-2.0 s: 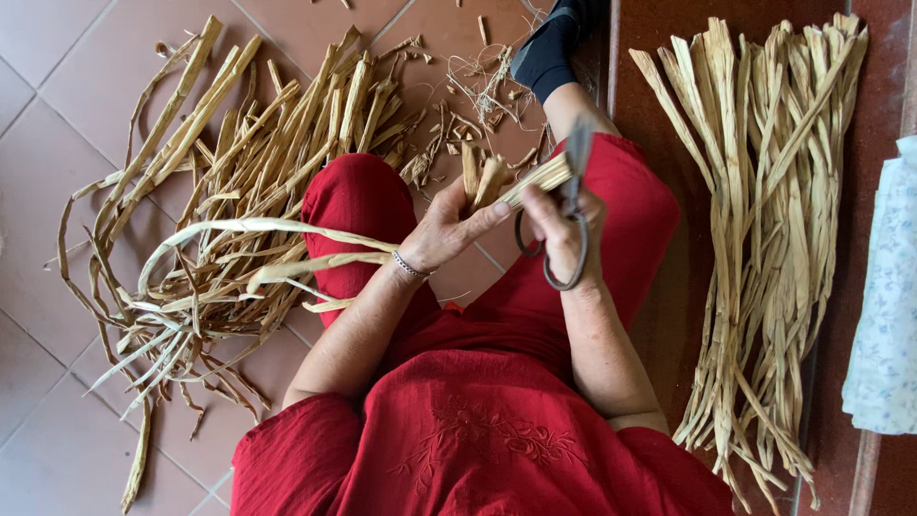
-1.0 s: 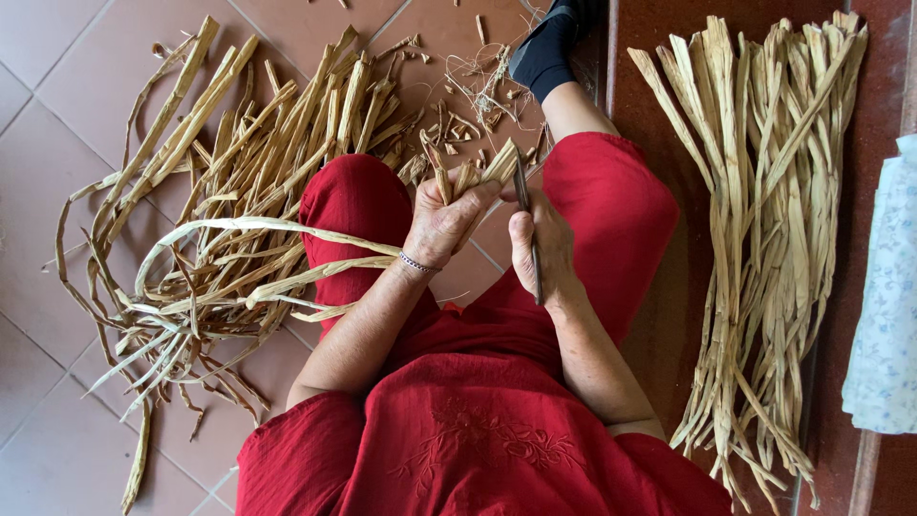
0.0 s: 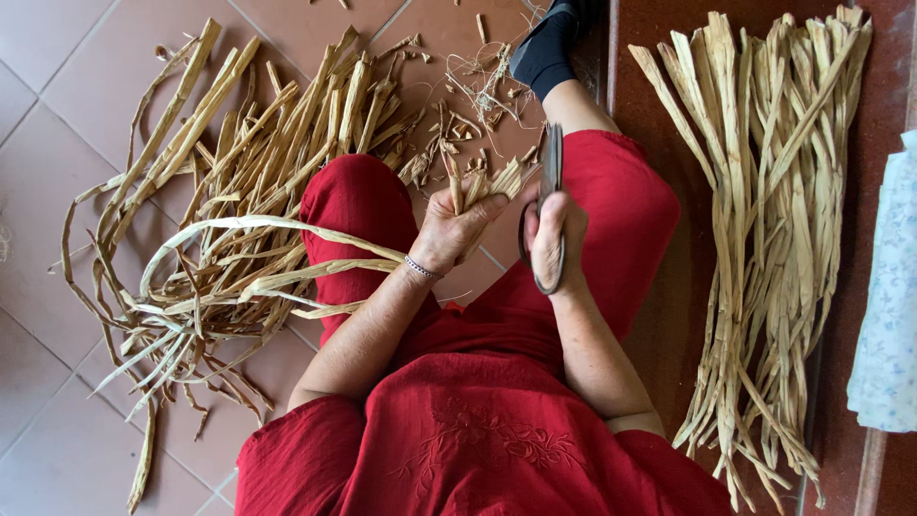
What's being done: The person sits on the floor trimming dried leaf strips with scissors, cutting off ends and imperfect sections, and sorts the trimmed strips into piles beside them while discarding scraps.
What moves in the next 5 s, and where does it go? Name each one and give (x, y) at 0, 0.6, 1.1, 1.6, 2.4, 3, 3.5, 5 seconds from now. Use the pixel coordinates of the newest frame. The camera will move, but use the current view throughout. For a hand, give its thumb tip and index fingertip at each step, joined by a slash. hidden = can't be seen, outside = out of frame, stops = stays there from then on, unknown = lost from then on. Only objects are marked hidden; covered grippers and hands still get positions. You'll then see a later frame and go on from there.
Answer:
large metal scissors: (549, 205) (536, 205) (551, 200) (559, 198) (626, 140) (570, 141) (540, 152) (620, 177)
bunch of dried leaf strips: (394, 261) (396, 259) (396, 255) (393, 255) (393, 213) (393, 261) (359, 258) (377, 252)
left hand: (500, 204)/(500, 198) (489, 188)/(494, 169) (488, 189)/(495, 164) (511, 200)/(513, 186) (252, 262)/(241, 269) (271, 147)/(255, 142) (353, 123)/(361, 109) (463, 226)/(438, 229)
right hand: (549, 191)/(523, 208) (502, 200)/(515, 191) (514, 192)/(519, 187) (525, 193)/(519, 182) (629, 107)/(621, 136) (550, 137)/(554, 133) (503, 151)/(505, 145) (605, 143)/(611, 139)

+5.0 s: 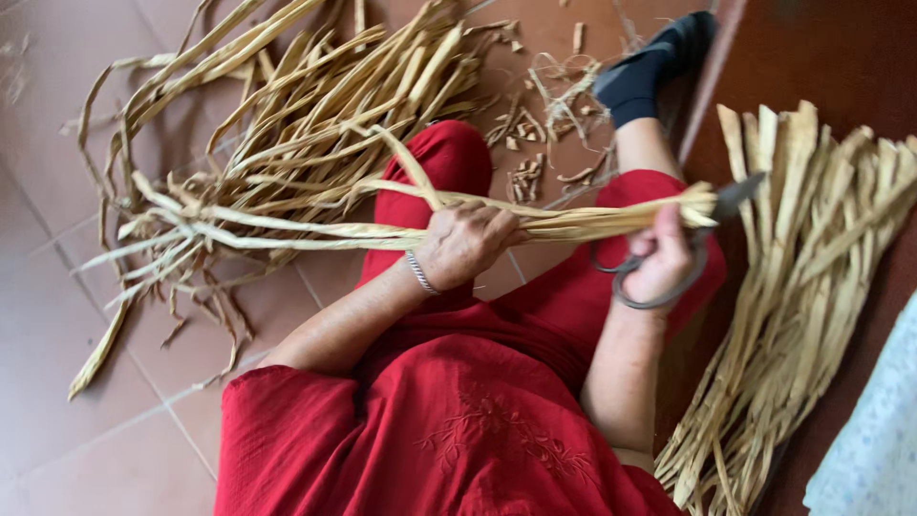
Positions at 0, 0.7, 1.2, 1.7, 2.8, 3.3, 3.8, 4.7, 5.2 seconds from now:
large metal scissors: (681, 241) (749, 244) (735, 266) (723, 259) (618, 243) (613, 243) (627, 244) (597, 247) (612, 245)
bunch of dried leaf strips: (430, 232) (463, 220) (518, 162) (507, 129) (505, 213) (510, 228) (512, 229) (511, 238) (514, 239)
left hand: (523, 236)/(499, 231) (518, 289)/(529, 270) (380, 82)/(407, 72) outside (556, 140)/(552, 142) (571, 167)/(570, 174) (558, 159)/(571, 141) (573, 187)/(582, 179) (572, 182)/(580, 178)
right hand: (679, 205)/(684, 203) (767, 211)/(733, 245) (765, 234)/(726, 259) (754, 230)/(716, 250) (612, 242)/(614, 189) (621, 241)/(594, 209) (622, 241)/(618, 202) (591, 240)/(596, 210) (611, 244)/(600, 198)

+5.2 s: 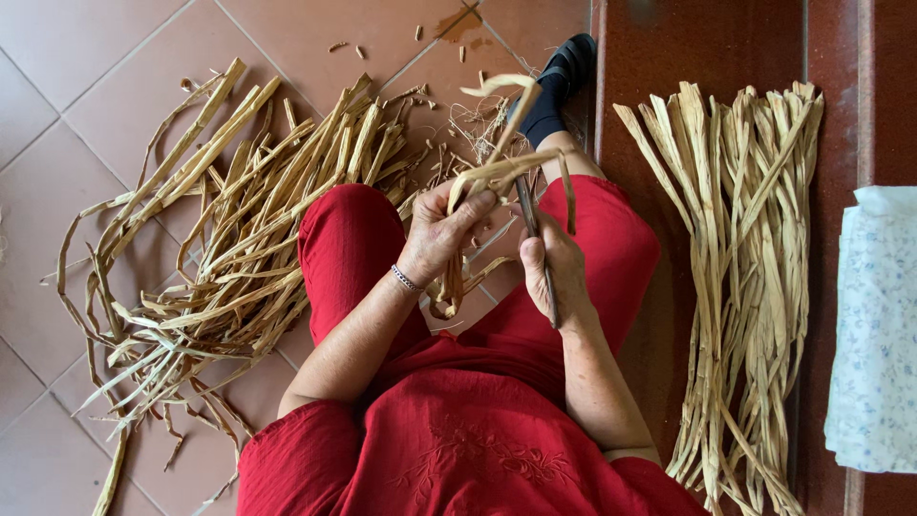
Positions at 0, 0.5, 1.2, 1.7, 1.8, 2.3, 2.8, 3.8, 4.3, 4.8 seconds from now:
large metal scissors: (536, 241) (535, 249) (537, 251) (576, 247) (584, 242) (545, 243) (573, 232) (552, 247) (797, 401) (692, 480)
bunch of dried leaf strips: (453, 261) (449, 262) (445, 259) (433, 268) (429, 269) (429, 281) (425, 281) (497, 255) (674, 320) (679, 341)
left hand: (486, 197)/(495, 191) (477, 193)/(484, 194) (436, 181)/(454, 194) (441, 204)/(458, 209) (444, 213)/(461, 222) (440, 249)/(455, 264) (414, 253)/(432, 267) (519, 253)/(518, 197) (477, 279)/(465, 262) (667, 161)/(717, 155)
right hand: (529, 239)/(517, 204) (528, 245)/(517, 236) (577, 238)/(509, 220) (606, 240)/(548, 230) (612, 234)/(554, 220) (593, 225)/(509, 217) (608, 225)/(546, 205) (537, 221)/(526, 226) (855, 385)/(827, 370) (741, 493)/(727, 475)

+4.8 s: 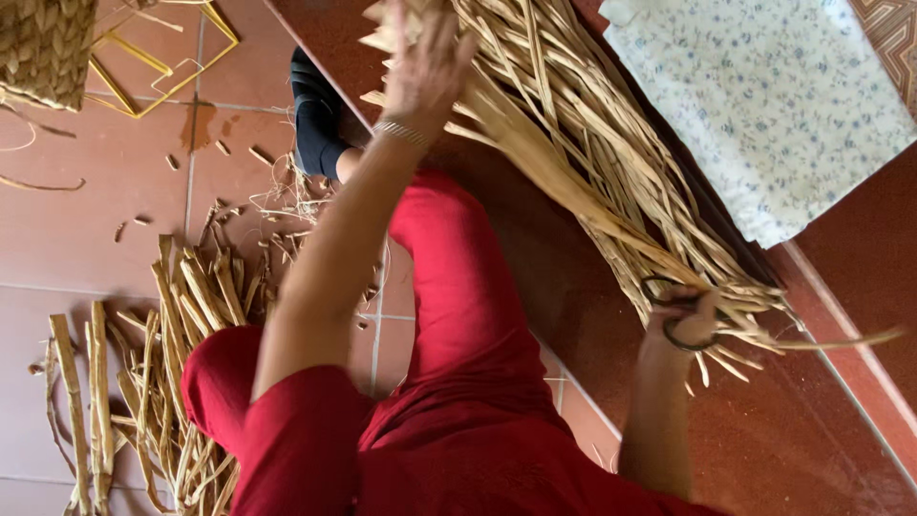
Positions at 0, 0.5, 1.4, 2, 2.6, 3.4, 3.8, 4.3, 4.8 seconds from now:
large metal scissors: (681, 308) (644, 276) (412, 210) (372, 194) (334, 229) (311, 283) (313, 285) (327, 268) (322, 283)
bunch of dried leaf strips: (587, 205) (571, 186) hidden hidden hidden hidden hidden hidden hidden
bunch of dried leaf strips: hidden hidden hidden hidden (199, 412) (232, 395) (232, 397) (241, 392) (241, 392)
left hand: (432, 82)/(462, 42) (357, 206)/(348, 188) (141, 286)/(140, 281) (248, 323)/(208, 331) (229, 287)/(238, 275) (275, 274)/(285, 271) (277, 275)/(286, 269) (294, 271)/(306, 268) (270, 271)/(282, 262)
right hand: (725, 287)/(701, 284) (689, 273)/(662, 253) (403, 208)/(392, 214) (354, 191)/(362, 201) (314, 222)/(313, 229) (290, 294)/(288, 250) (295, 291)/(291, 272) (311, 267)/(314, 259) (302, 288)/(300, 256)

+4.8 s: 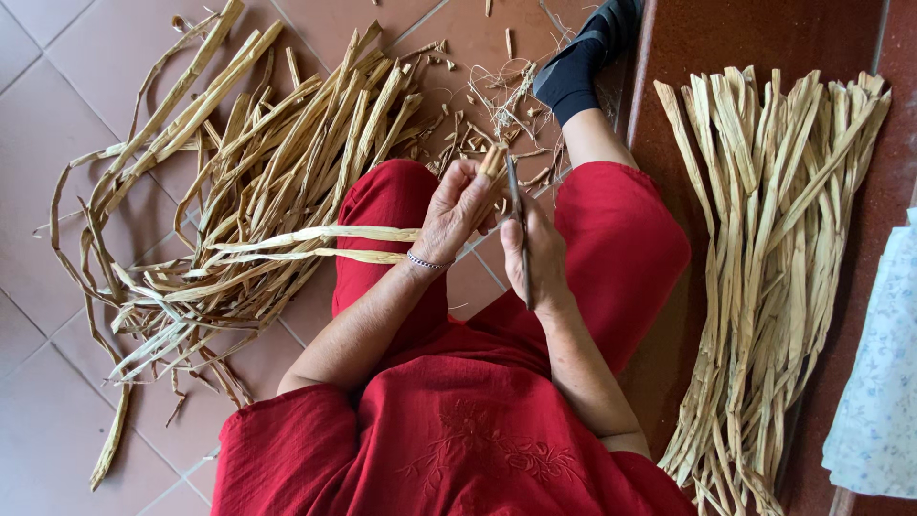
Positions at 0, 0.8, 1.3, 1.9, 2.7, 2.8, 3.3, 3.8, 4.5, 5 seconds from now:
large metal scissors: (519, 229) (517, 231) (518, 221) (522, 219) (642, 188) (643, 190) (571, 193) (569, 194) (589, 218) (568, 225)
bunch of dried leaf strips: (365, 242) (366, 242) (365, 240) (366, 241) (460, 231) (454, 235) (420, 265) (428, 267) (413, 256) (411, 260)
left hand: (480, 176)/(489, 176) (486, 183)/(493, 189) (489, 186)/(491, 196) (490, 194)/(492, 203) (422, 262)/(399, 258) (361, 287)/(341, 293) (327, 192)/(326, 197) (369, 139)/(360, 131) (514, 234)/(529, 182) (508, 216)/(514, 169)
right hand: (512, 223)/(514, 188) (509, 217)/(508, 200) (512, 208)/(504, 196) (530, 201)/(506, 198) (650, 155)/(631, 178) (655, 157)/(634, 177) (565, 166)/(552, 176) (555, 175)/(544, 186) (561, 195)/(556, 197) (582, 217)/(556, 180)

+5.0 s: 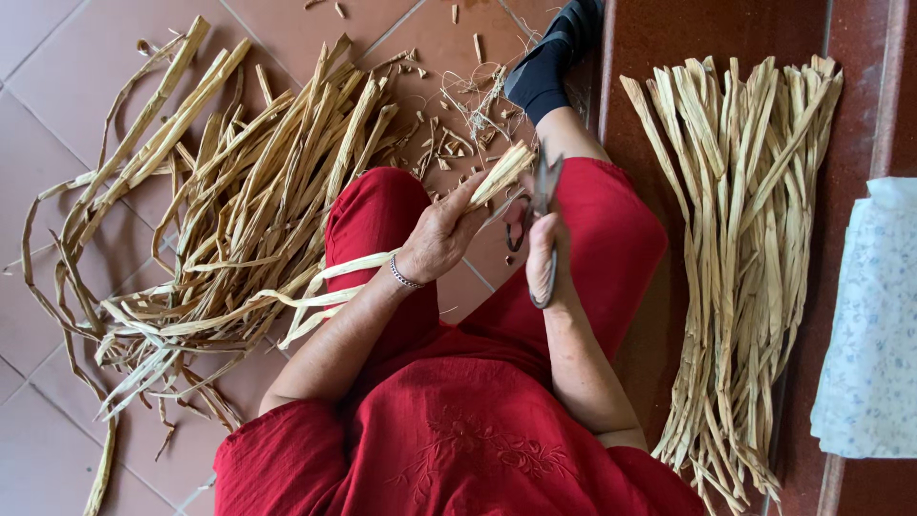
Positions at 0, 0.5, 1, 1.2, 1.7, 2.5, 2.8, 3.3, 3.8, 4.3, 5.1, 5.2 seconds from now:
large metal scissors: (542, 219) (534, 223) (529, 223) (538, 215) (533, 222) (607, 217) (619, 215) (642, 209) (563, 207) (516, 217) stops
bunch of dried leaf strips: (390, 267) (389, 268) (384, 272) (384, 272) (400, 269) (453, 183) (448, 177) (412, 155) (376, 187) (452, 226) (459, 217) (460, 217)
left hand: (483, 215)/(485, 168) (489, 219)/(479, 161) (484, 206)/(487, 200) (484, 209)/(487, 198) (496, 241)/(496, 183) (344, 160)/(364, 151) (251, 138)/(273, 129) (157, 108)/(173, 89) (292, 79)/(304, 89) (456, 169)/(465, 169) (470, 187)/(479, 171) (469, 189)/(478, 172)
right hand: (553, 211)/(527, 177) (528, 214)/(519, 193) (530, 211)/(513, 208) (532, 205)/(514, 201) (502, 215)/(505, 203) (608, 187)/(597, 194) (625, 182)/(611, 194) (645, 175)/(642, 175) (567, 179)/(562, 162) (504, 218)/(503, 184) (496, 219)/(508, 184) (499, 216)/(504, 192)

